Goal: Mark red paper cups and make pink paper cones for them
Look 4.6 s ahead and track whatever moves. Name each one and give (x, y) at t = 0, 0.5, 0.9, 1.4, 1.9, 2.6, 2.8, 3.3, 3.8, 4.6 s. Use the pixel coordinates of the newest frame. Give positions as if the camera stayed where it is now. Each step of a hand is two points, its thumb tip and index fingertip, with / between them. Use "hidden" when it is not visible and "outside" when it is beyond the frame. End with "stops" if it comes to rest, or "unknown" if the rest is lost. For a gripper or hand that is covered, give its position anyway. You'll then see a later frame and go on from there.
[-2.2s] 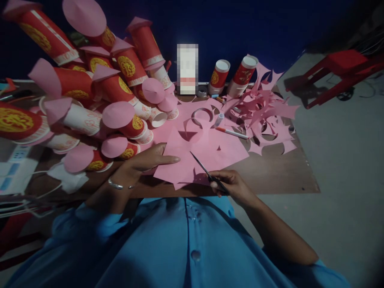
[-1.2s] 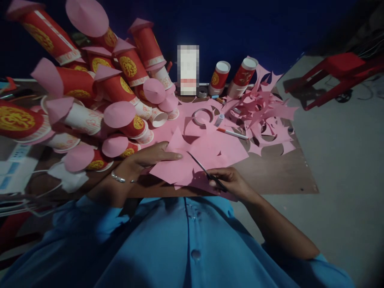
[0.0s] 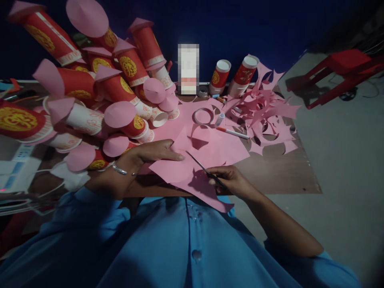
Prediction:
left hand: (187, 160)/(174, 154) (185, 162)/(173, 153) (188, 159)/(179, 158) (188, 153)/(177, 155) (186, 153)/(170, 154) (186, 152)/(169, 153) (186, 153)/(169, 152) (187, 153)/(174, 155) (187, 156)/(178, 158) (185, 153)/(176, 154)
right hand: (206, 184)/(199, 176) (206, 183)/(199, 175) (207, 177)/(201, 172) (207, 178)/(201, 172) (206, 179)/(201, 173) (206, 177)/(200, 171) stops

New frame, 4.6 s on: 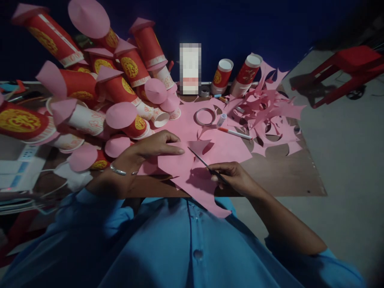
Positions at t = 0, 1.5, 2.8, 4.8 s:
black-handled scissors: (208, 166) (210, 165) (204, 152) (205, 154)
pink paper sheet with curved tail: (201, 190) (202, 190) (199, 179) (199, 179)
right hand: (209, 177)/(203, 171) (210, 176)/(205, 170) (201, 163)/(200, 154) (204, 164)/(200, 156)

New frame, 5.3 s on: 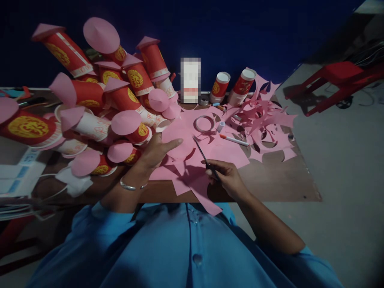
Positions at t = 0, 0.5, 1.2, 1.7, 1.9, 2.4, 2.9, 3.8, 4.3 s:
pink paper circle cutout: (179, 142) (181, 145) (182, 147) stops
left hand: (187, 139)/(179, 124) (189, 142)/(180, 125) (189, 144)/(185, 133) unknown

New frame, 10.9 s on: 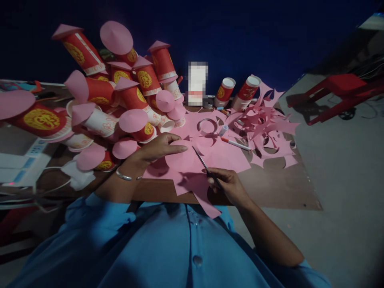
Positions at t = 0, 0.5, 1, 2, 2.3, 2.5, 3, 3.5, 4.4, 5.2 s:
right hand: (205, 179)/(201, 171) (204, 180)/(200, 171) (204, 181)/(200, 172) (204, 181)/(200, 172) (205, 181)/(201, 172) (204, 181)/(200, 172) (204, 180)/(200, 172) (204, 180)/(200, 172) (204, 181)/(201, 172) (208, 172)/(206, 165)

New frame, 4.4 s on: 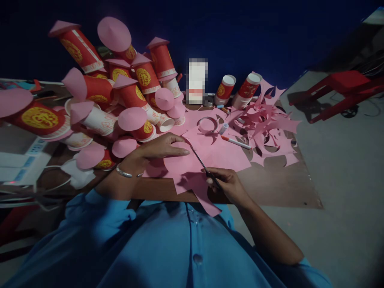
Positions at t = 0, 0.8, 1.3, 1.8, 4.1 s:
black-handled scissors: (205, 168) (211, 163) (211, 149) (209, 146) (204, 136)
pink paper circle cutout: (181, 156) (184, 149) (186, 152) (183, 157) (183, 134)
left hand: (191, 154)/(191, 152) (191, 144)/(184, 147) (188, 140)/(180, 149) (183, 150)/(177, 153) (183, 134)/(182, 135)
right hand: (204, 180)/(200, 171) (208, 171)/(206, 163) (199, 165)/(204, 150) (196, 158)/(202, 146) (198, 143)/(199, 137)

